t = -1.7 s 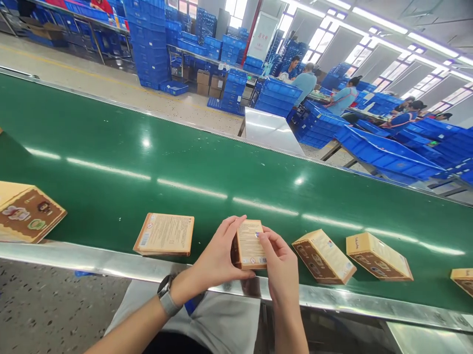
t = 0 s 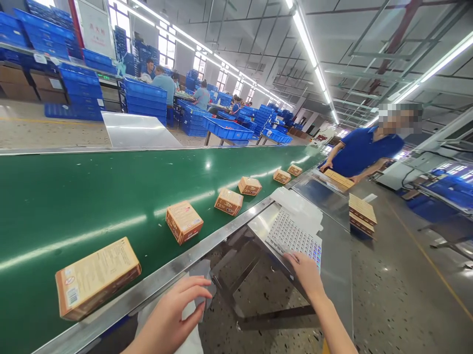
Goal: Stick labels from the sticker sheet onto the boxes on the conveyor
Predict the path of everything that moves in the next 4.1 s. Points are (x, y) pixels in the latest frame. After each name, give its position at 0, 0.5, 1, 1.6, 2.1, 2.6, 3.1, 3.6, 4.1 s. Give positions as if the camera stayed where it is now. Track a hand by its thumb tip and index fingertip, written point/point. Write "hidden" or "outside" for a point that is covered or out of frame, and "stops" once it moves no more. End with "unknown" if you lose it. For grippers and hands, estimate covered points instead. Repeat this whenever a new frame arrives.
holographic sticker sheet: (296, 239) (298, 239) (187, 297) (152, 317) (168, 323) (173, 317) (179, 312) (174, 311) (174, 293)
tan and brown printed box: (98, 277) (98, 277) (98, 277) (98, 277) (98, 277) (98, 277) (98, 277) (98, 277) (230, 215)
left hand: (198, 300)/(209, 304) (215, 294)/(220, 295) (188, 282)/(194, 279) (158, 316)/(154, 308) (173, 295)/(176, 314) (172, 297)/(178, 319) (180, 301)/(185, 320) (180, 280)/(184, 296) (162, 278)/(169, 283)
right hand: (286, 250)/(289, 265) (303, 270)/(294, 257) outside/(182, 350) (168, 301)/(159, 301) (185, 293)/(176, 292) (187, 284)/(187, 295) (188, 279)/(182, 280) (187, 270)/(176, 274) (220, 221)/(243, 197)

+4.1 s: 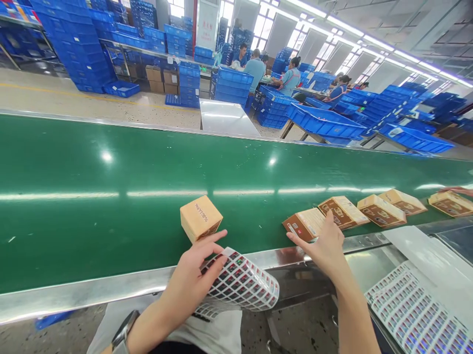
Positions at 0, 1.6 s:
holographic sticker sheet: (238, 282) (147, 343)
tan and brown printed box: (305, 225) (180, 245)
tan and brown printed box: (201, 218) (145, 245)
left hand: (223, 256)/(227, 263) (156, 338)/(169, 344)
right hand: (288, 226)/(329, 209) (210, 223)/(207, 223)

